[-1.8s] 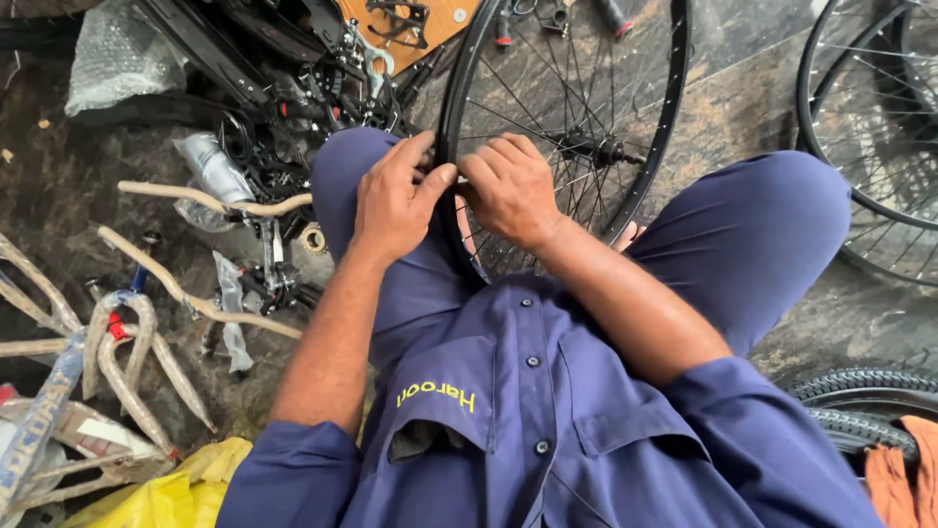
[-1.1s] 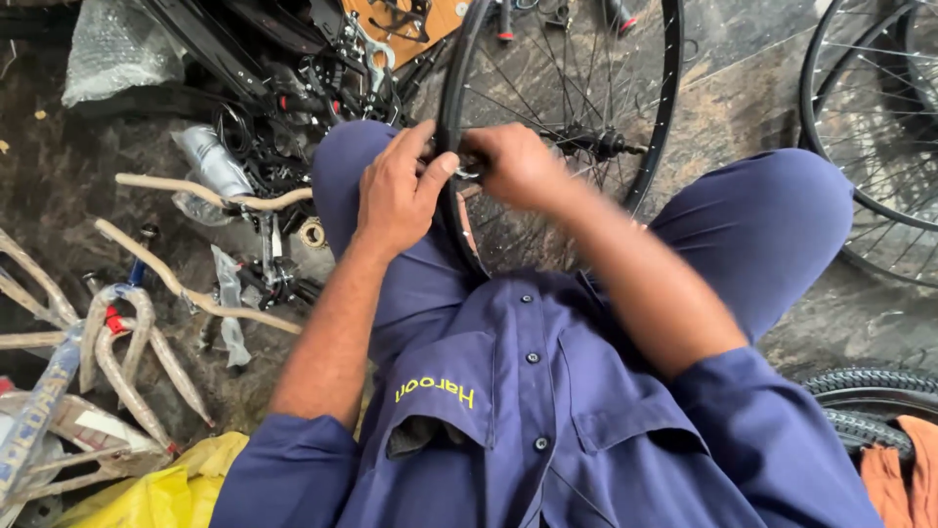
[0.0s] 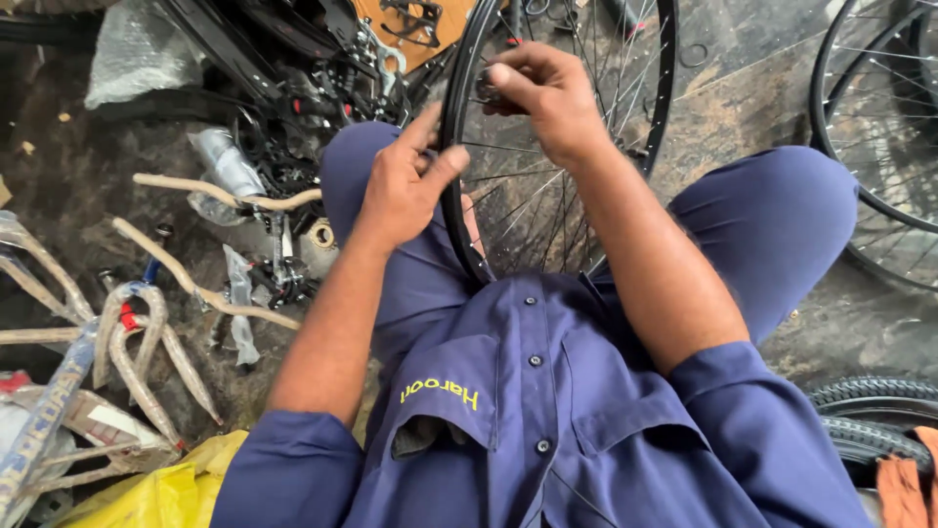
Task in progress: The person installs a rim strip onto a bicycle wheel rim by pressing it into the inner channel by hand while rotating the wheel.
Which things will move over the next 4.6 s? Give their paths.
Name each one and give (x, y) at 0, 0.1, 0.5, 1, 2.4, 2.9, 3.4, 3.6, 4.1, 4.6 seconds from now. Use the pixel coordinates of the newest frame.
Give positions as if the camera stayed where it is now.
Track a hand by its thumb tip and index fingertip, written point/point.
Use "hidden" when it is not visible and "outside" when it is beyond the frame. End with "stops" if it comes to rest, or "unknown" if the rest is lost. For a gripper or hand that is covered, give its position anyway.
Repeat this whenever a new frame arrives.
black spoked bicycle wheel: (564, 129) (567, 132) (559, 147) (552, 145) (557, 150) (556, 148) (560, 144) (559, 144) (566, 140) (574, 133)
small metal spoke wrench: (488, 91) (498, 81) (479, 130) (459, 183) (464, 187) (461, 187) (458, 182) (464, 186) (463, 181) (484, 147)
left hand: (459, 157)/(443, 106) (448, 141)/(444, 102) (454, 156)/(436, 111) (449, 152)/(429, 111) (448, 159)/(435, 123) (450, 155)/(435, 120) (447, 150)/(428, 114) (453, 149)/(430, 114) (452, 150)/(430, 113) (491, 217)/(449, 158)
right hand: (496, 71)/(492, 67) (501, 79)/(503, 67) (461, 181)/(464, 178) (456, 208)/(454, 171) (457, 205)/(476, 172) (456, 192)/(467, 176) (465, 199)/(459, 172) (458, 196)/(468, 177) (469, 201)/(454, 173) (478, 152)/(487, 139)

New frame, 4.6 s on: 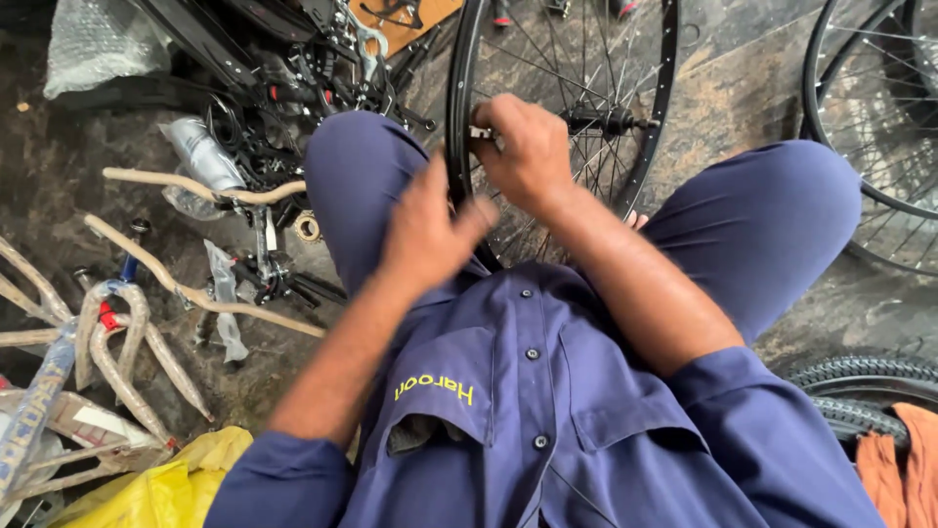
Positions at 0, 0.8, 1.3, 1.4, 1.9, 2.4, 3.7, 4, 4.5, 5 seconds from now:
black spoked bicycle wheel: (575, 120) (558, 141) (577, 161) (574, 167) (560, 138) (546, 115) (563, 137) (565, 139) (565, 136) (563, 128)
small metal spoke wrench: (481, 133) (476, 180) (524, 191) (523, 194) (504, 187) (481, 160) (476, 171) stops
left hand: (487, 207)/(444, 144) (451, 146)/(452, 126) (538, 100)/(528, 74) (543, 98)/(529, 70) (523, 79)/(513, 71) (451, 58)/(440, 40) (473, 73)/(466, 55) (474, 75)/(464, 57) (472, 71)/(464, 59) (467, 67)/(459, 48)
right hand: (474, 139)/(484, 124) (477, 192)/(473, 164) (516, 184)/(526, 171) (512, 198)/(513, 173) (497, 214)/(493, 172) (479, 161)/(480, 132) (480, 205)/(486, 169) (474, 176)/(483, 158) (481, 171)/(480, 160) (471, 174)/(475, 161)

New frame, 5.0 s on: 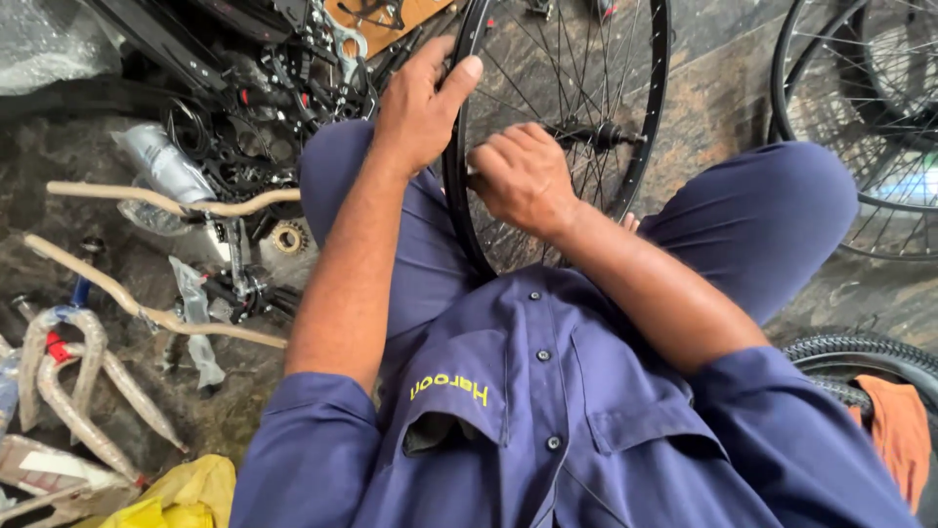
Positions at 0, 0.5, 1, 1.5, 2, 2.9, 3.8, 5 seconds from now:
black spoked bicycle wheel: (569, 128) (564, 134) (564, 131) (566, 129) (566, 134) (541, 115) (534, 121) (531, 129)
small metal spoke wrench: (476, 174) (476, 170) (475, 169) (503, 180) (469, 209) (512, 172) (441, 188) (445, 205)
left hand: (474, 65)/(461, 46) (475, 65)/(467, 44) (471, 57)/(460, 37) (468, 71)/(452, 35) (459, 59)/(449, 61) outside (433, 2)/outside (438, 26)/outside
right hand: (473, 175)/(478, 161) (479, 197)/(472, 156) (473, 190)/(477, 158) (503, 191)/(504, 173) (467, 211)/(460, 198) (494, 185)/(505, 162) (440, 174)/(425, 161) (452, 222)/(438, 186)

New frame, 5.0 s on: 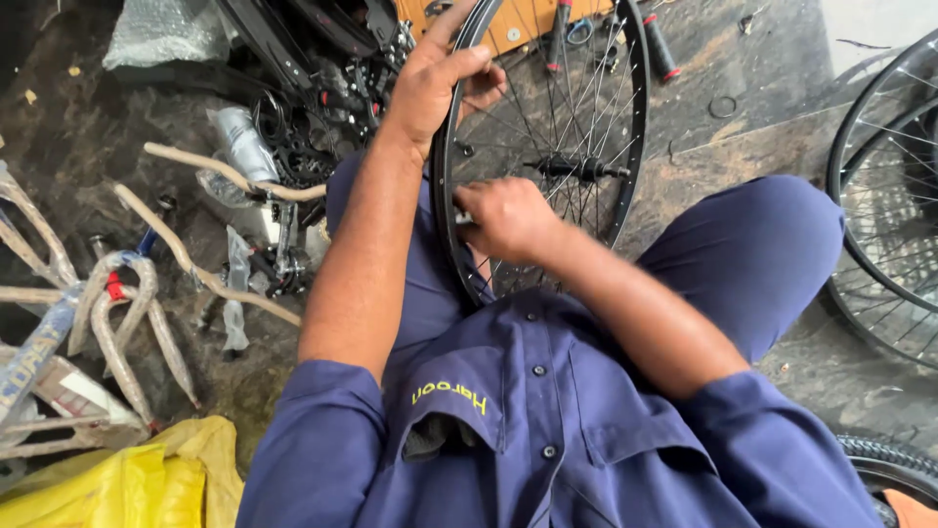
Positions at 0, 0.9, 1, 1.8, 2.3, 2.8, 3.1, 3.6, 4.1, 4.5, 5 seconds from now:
small metal spoke wrench: (463, 217) (469, 211) (467, 213) (465, 212) (465, 211) (471, 210) (471, 211) (472, 212) (477, 212) (490, 213) (485, 226)
left hand: (480, 55)/(483, 1) (487, 52)/(493, 52) (490, 52)/(496, 51) (489, 53)/(495, 49) (492, 52)/(500, 55) (492, 56)/(497, 54) (488, 58)/(496, 58) (491, 61)/(500, 60) stops
right hand: (467, 234)/(459, 199) (477, 231)/(475, 208) (480, 229)/(464, 199) (468, 230)/(466, 202) (472, 222)/(479, 207) (473, 228)/(463, 187) (468, 238)/(460, 190) (468, 234)/(467, 202) (471, 236)/(472, 203) (483, 230)/(485, 206) (477, 224)/(486, 213)

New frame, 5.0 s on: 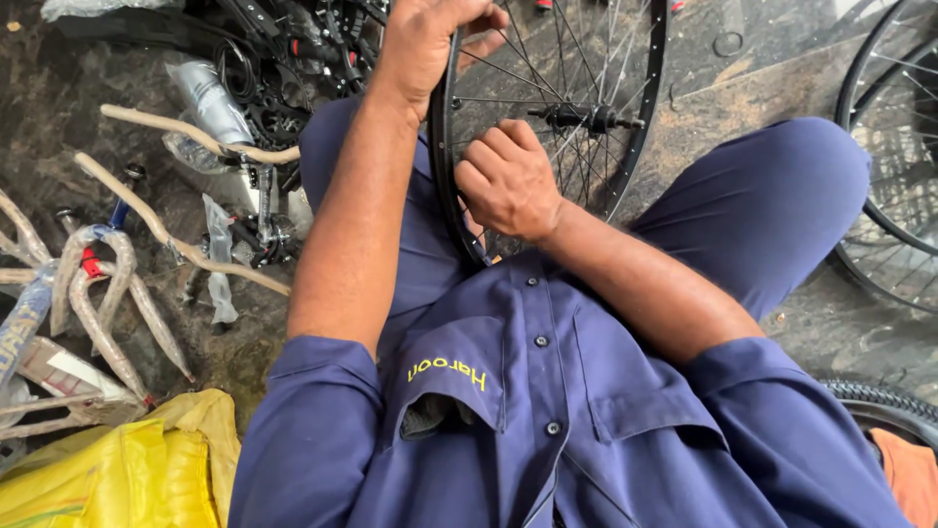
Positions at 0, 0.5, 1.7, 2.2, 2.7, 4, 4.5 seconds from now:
small metal spoke wrench: (477, 191) (472, 206) (458, 182) hidden hidden (459, 182) (459, 177)
left hand: outside outside/(463, 29) (451, 14)/(447, 23) (454, 12)/(449, 33) (452, 16)/(447, 28) (454, 13)/(443, 5) (454, 30)/(437, 50)
right hand: (468, 189)/(478, 177) (482, 214)/(478, 196) (464, 202)/(452, 170) (467, 184)/(452, 153) (459, 198)/(461, 183) (465, 200)/(452, 169) (467, 186)/(463, 174)

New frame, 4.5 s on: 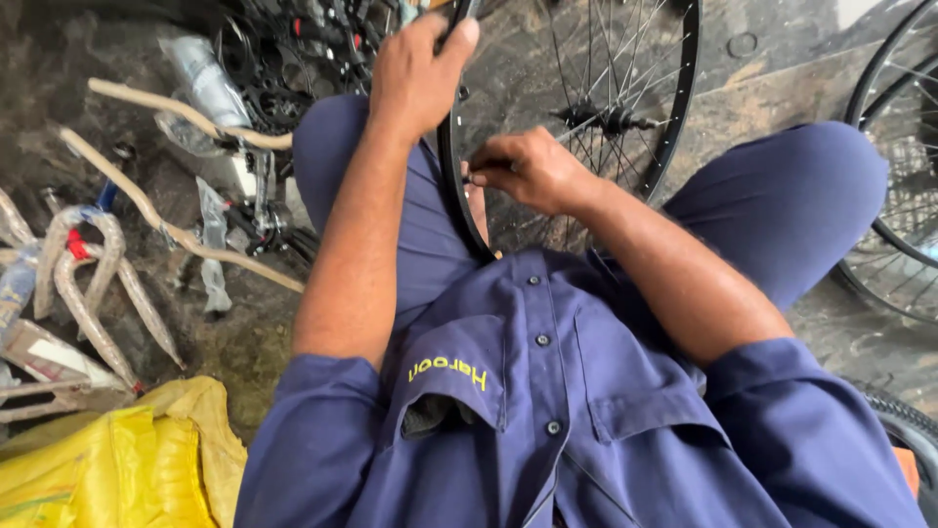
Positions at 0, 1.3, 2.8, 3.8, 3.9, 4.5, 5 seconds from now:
right hand: (478, 184)/(475, 171) (480, 188)/(473, 157) (479, 188)/(487, 162) (482, 181)/(486, 158) (477, 176)/(479, 163) (487, 191)/(476, 157) (481, 179)/(477, 150)

